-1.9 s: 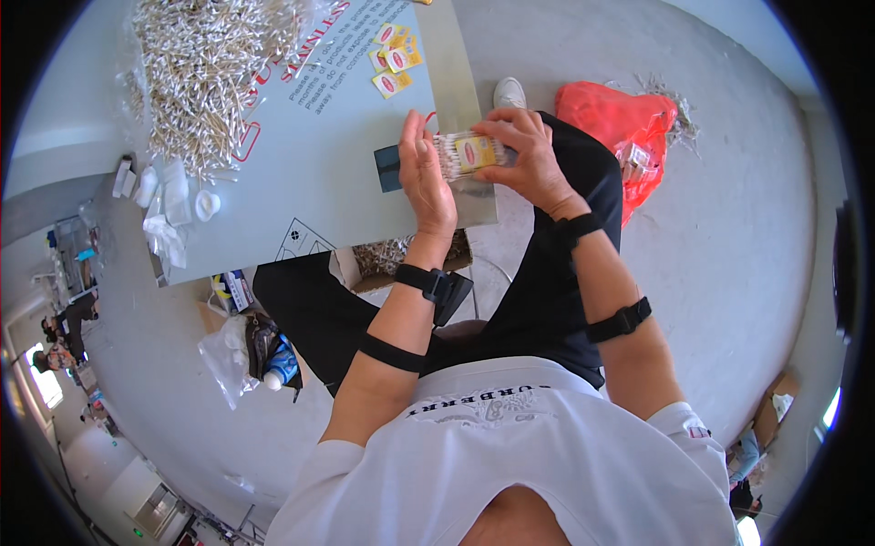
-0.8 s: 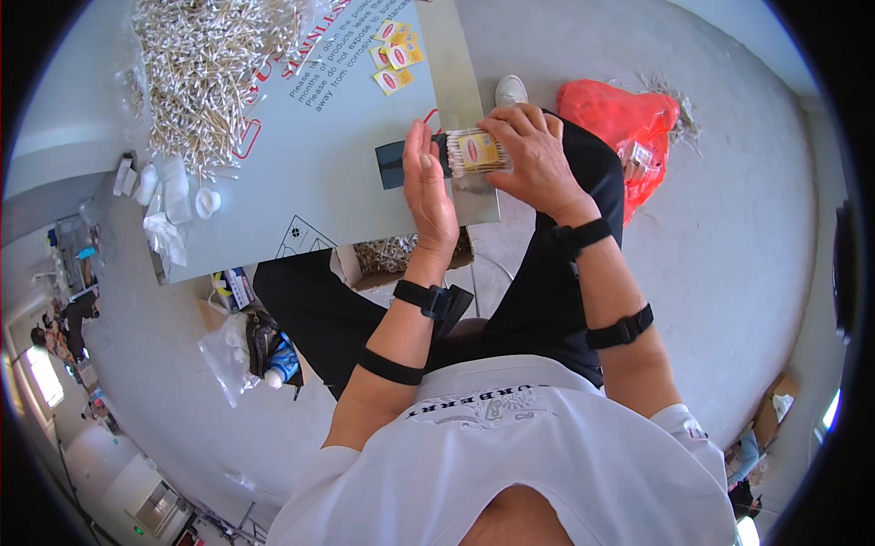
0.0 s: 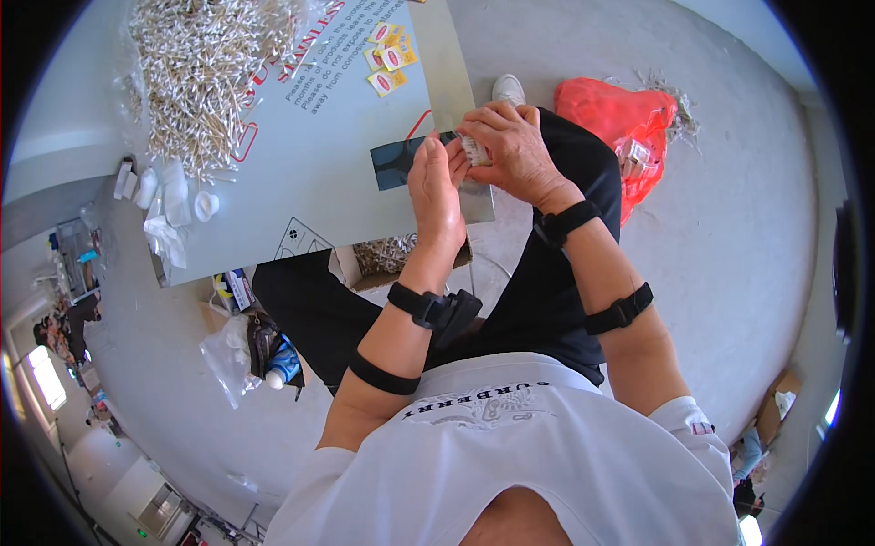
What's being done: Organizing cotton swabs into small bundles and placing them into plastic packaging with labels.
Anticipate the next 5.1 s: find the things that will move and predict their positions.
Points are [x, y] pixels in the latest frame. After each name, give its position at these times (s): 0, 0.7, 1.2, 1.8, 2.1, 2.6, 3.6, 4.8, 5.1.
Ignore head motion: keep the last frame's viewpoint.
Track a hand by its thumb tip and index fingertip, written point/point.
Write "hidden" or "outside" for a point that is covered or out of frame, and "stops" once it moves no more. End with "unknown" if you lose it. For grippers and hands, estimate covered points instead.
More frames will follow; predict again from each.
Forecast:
clear packet of cotton swabs with yellow label: [474, 150] [475, 150] [496, 147] [502, 144] [495, 146] [475, 149] [440, 180] [425, 192] [431, 191]
left hand: [418, 137]/[432, 131] [425, 137]/[423, 122] [439, 155]/[427, 133] [512, 182]/[487, 124] [473, 186]/[452, 128] [471, 200]/[452, 133] [429, 186]/[427, 178] [420, 200]/[416, 183] [437, 192]/[431, 180]
right hand: [476, 168]/[464, 130] [476, 170]/[464, 130] [517, 137]/[523, 115] [500, 130]/[500, 136] [506, 140]/[514, 132] [493, 142]/[487, 121] [453, 185]/[442, 164] [444, 192]/[443, 184] [442, 191]/[442, 182]

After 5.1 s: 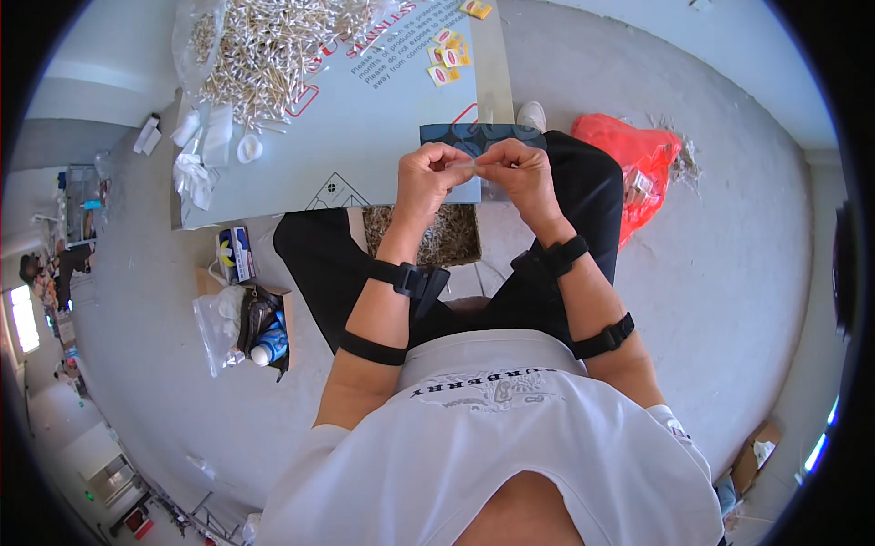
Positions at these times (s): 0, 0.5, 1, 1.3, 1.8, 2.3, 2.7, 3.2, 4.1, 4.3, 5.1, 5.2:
clear packet of cotton swabs with yellow label: [468, 169] [468, 163] [466, 162] [465, 162] [477, 164] [473, 164] [474, 164] [476, 164] [432, 147] [424, 141] [492, 199] [496, 200]
left hand: [472, 171]/[470, 159] [461, 163]/[462, 156] [447, 160]/[451, 154] [454, 159]/[454, 155] [455, 162]/[455, 161] [453, 163]/[453, 159] [470, 161]/[465, 154] [463, 156]/[461, 154] [414, 133]/[448, 134] [433, 148]/[439, 128] [533, 235]/[518, 190] [542, 240]/[524, 196]
right hand: [477, 171]/[478, 163] [480, 162]/[483, 158] [479, 157]/[484, 154] [477, 157]/[482, 153] [502, 160]/[504, 155] [486, 162]/[485, 153] [481, 162]/[484, 155] [480, 155]/[485, 152] [465, 190]/[453, 186] [477, 193]/[482, 165] [494, 201]/[496, 202] [495, 202]/[496, 204]

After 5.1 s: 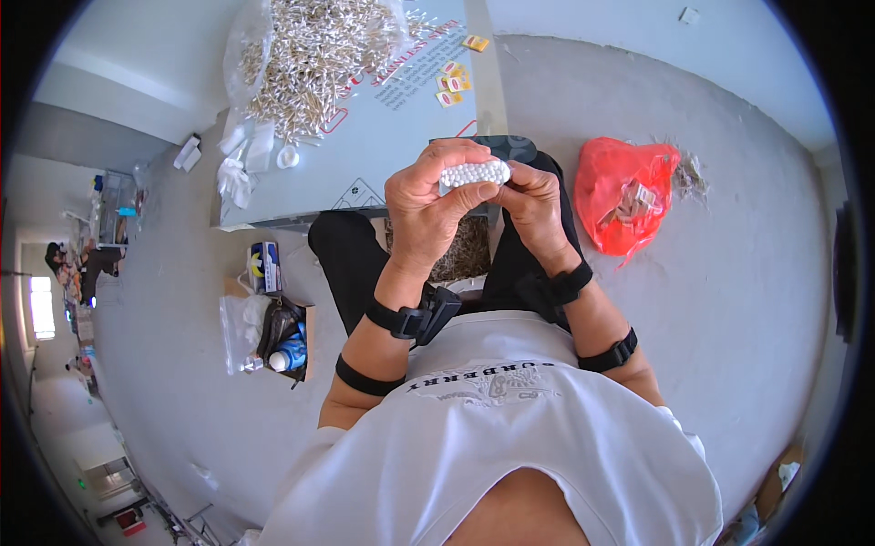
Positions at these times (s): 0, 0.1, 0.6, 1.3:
left hand: [501, 188]/[486, 155] [508, 190]/[492, 159] [497, 181]/[482, 136] [467, 180]/[468, 169]

